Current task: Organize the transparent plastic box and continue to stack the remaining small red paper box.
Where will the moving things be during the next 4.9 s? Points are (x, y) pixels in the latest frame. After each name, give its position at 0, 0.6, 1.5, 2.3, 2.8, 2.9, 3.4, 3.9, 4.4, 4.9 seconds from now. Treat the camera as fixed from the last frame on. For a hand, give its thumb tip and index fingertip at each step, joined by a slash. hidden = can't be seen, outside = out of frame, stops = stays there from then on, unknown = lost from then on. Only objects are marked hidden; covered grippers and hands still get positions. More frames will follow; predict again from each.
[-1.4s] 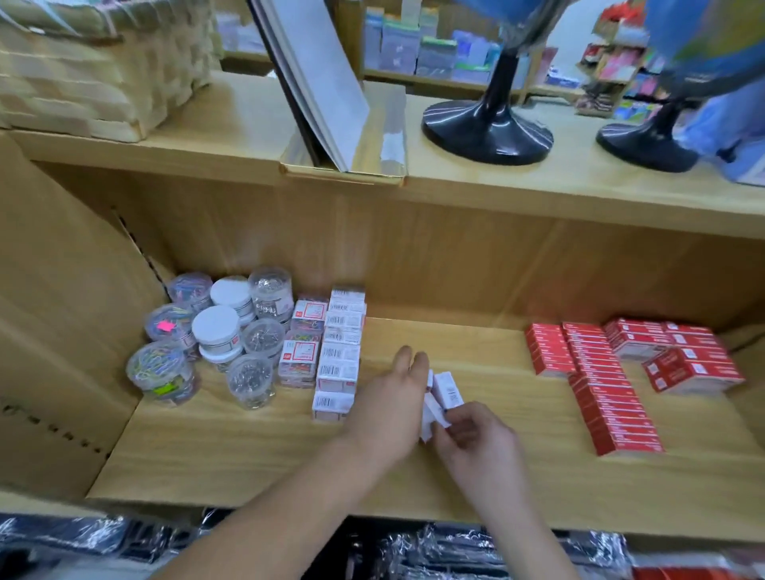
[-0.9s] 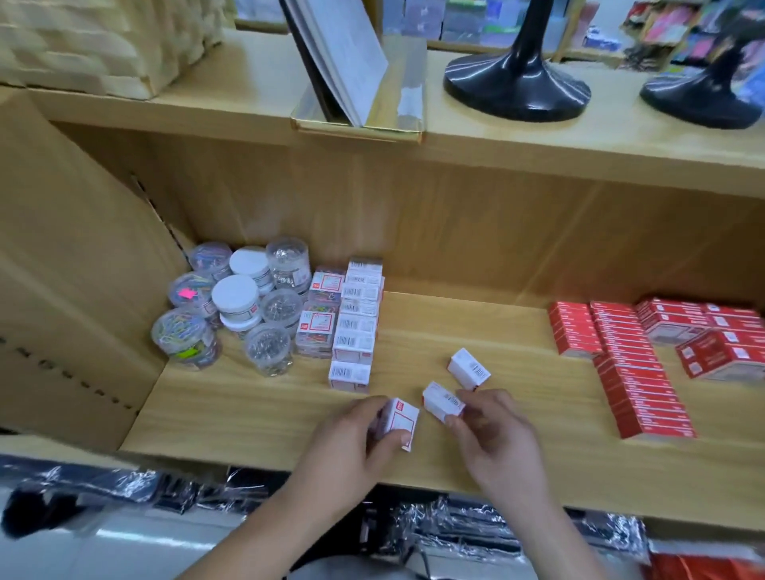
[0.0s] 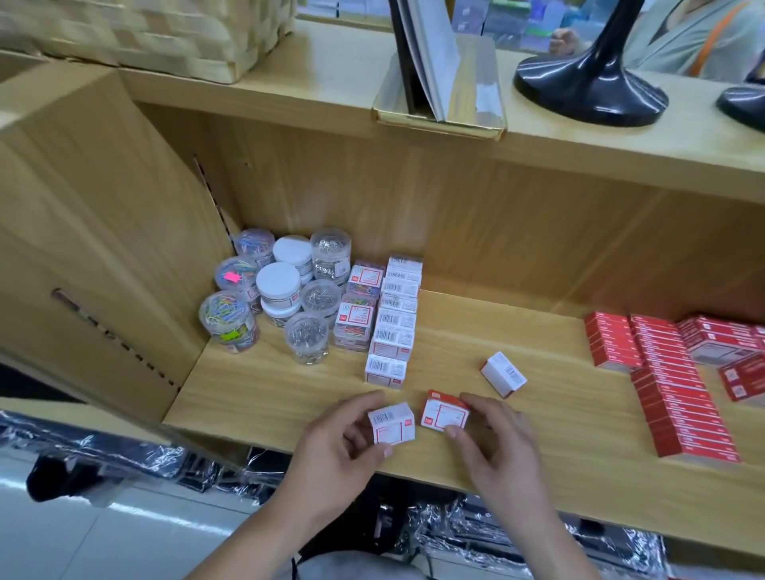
small red and white paper box: (392, 423) (382, 387) (380, 387) (380, 387) (380, 387) (380, 387) (380, 387) (380, 387) hidden hidden
small red and white paper box: (445, 411) (429, 392) (388, 365) (392, 353) stops
small red and white paper box: (503, 374) (503, 374) (503, 374) (503, 374) (503, 371) (499, 372) (446, 407) (406, 415) (387, 390) (389, 380)
left hand: (386, 447)/(388, 400) (379, 398)/(378, 363) (380, 377)/(374, 354) (377, 363)/(387, 340) (355, 402)/(353, 386) (359, 416)/(359, 397) (359, 425)/(360, 404) (396, 436)/(408, 388) (373, 401)/(379, 368) (374, 396)/(382, 366)
right hand: (448, 428)/(459, 401) (440, 387)/(442, 370) (396, 387)/(402, 382) (400, 368)/(391, 355) (500, 381)/(521, 362) (495, 384)/(503, 368) (441, 424)/(453, 395) (400, 430)/(400, 392) (394, 410)/(397, 387) (388, 404)/(387, 390)

